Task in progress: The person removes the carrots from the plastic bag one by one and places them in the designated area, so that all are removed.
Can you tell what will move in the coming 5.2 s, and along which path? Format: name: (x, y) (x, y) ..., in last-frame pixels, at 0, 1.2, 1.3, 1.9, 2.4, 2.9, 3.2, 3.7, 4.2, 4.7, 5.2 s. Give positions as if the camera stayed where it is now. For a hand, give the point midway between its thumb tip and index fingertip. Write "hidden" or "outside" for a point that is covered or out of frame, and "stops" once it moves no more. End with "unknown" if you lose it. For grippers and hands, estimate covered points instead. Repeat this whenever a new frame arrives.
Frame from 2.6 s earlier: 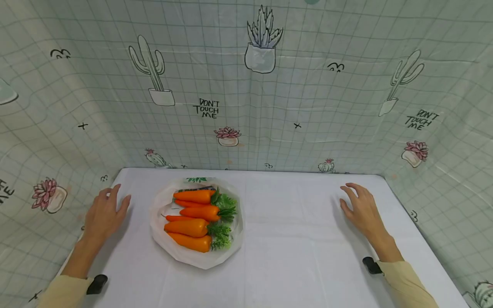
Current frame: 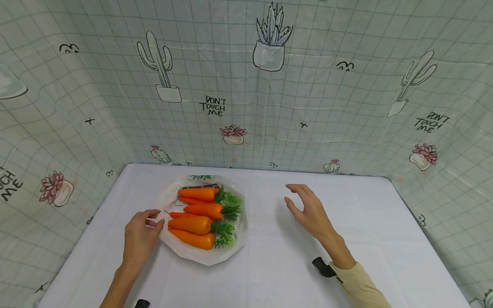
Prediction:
orange carrot with feathery leaves: (193, 224) (193, 224) (193, 224) (193, 224) (193, 224) (189, 224) (191, 224) (196, 219) (210, 212) (223, 198) (245, 187)
left hand: (166, 216) (166, 224) stops
right hand: (287, 193) (237, 196) (231, 198) (208, 211) (195, 223) (195, 227) (200, 225) (206, 220) (218, 214) (232, 203) (254, 194)

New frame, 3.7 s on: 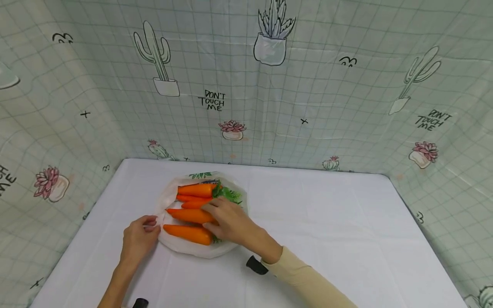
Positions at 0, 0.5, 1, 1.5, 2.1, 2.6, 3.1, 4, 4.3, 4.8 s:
orange carrot with feathery leaves: (194, 216) (209, 209) (223, 195) (246, 184) (269, 187) (279, 192) (282, 199) (283, 206) (280, 205) (276, 203)
right hand: (205, 217) (217, 211) (231, 200) (253, 191) (274, 191) (283, 197) (287, 203) (287, 208) (284, 208) (278, 208)

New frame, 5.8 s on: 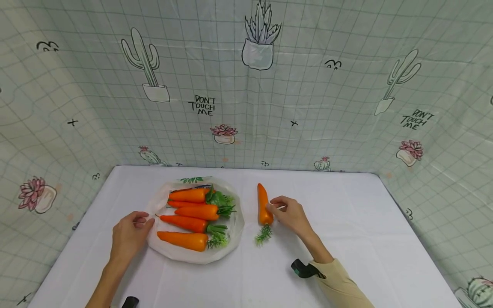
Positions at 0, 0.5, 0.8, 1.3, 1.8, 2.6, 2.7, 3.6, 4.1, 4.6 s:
orange carrot with broad leaves: (200, 211) (200, 211) (200, 211) (200, 211) (200, 211) (199, 211) (199, 211) (201, 209) (211, 200) (232, 186)
left hand: (154, 217) (157, 207) (158, 205) (159, 204) stops
right hand: (270, 204) (261, 196) (252, 193) (237, 190) (219, 195) (208, 208) (207, 208) (208, 210) (220, 204) (242, 193)

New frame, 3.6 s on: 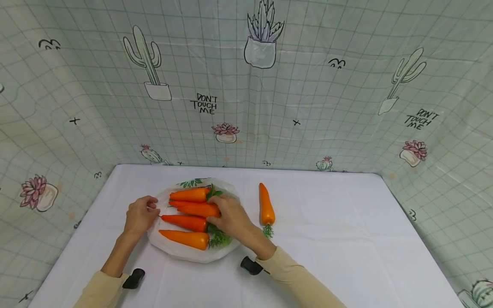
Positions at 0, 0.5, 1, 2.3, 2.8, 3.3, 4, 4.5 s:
orange carrot with broad leaves: (202, 209) (212, 199) (233, 185) (288, 192) (289, 202) (286, 206) (282, 205) (282, 204)
right hand: (210, 210) (221, 204) (243, 193) (295, 197) (295, 206) (292, 209) stops

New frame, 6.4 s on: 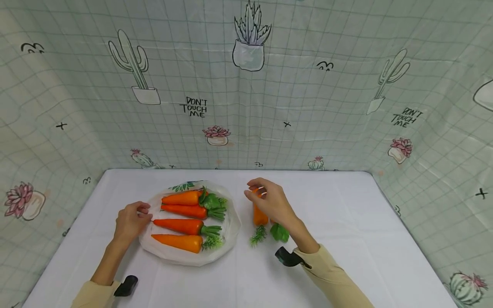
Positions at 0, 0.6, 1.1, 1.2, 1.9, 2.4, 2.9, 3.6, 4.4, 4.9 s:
left hand: (154, 211) (154, 209) (156, 197) (157, 196) (162, 191) (163, 192) (162, 193) stops
right hand: (248, 189) (222, 190) (202, 192) (198, 192) (186, 194) (182, 197) (182, 200) (186, 197) (190, 203) (196, 207)

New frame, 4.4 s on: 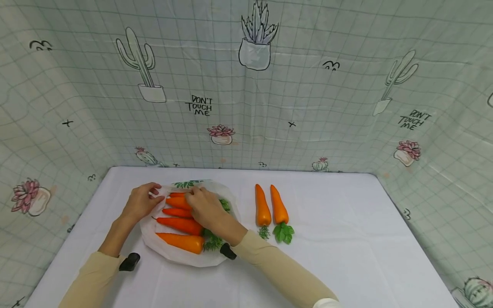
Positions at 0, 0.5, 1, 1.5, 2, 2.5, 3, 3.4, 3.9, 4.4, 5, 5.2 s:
orange carrot with dark green leaves: (183, 203) (188, 202) (198, 200) (210, 198) (218, 189) (240, 183) (259, 183) (277, 187) (289, 190) (295, 196) (293, 203) (292, 204)
left hand: (165, 193) (163, 194) (164, 198) (164, 201) stops
right hand: (194, 202) (200, 205) (208, 204) (218, 203) (226, 197) (247, 192) (265, 192) (281, 194) (294, 197) (299, 202) (298, 207) (297, 208)

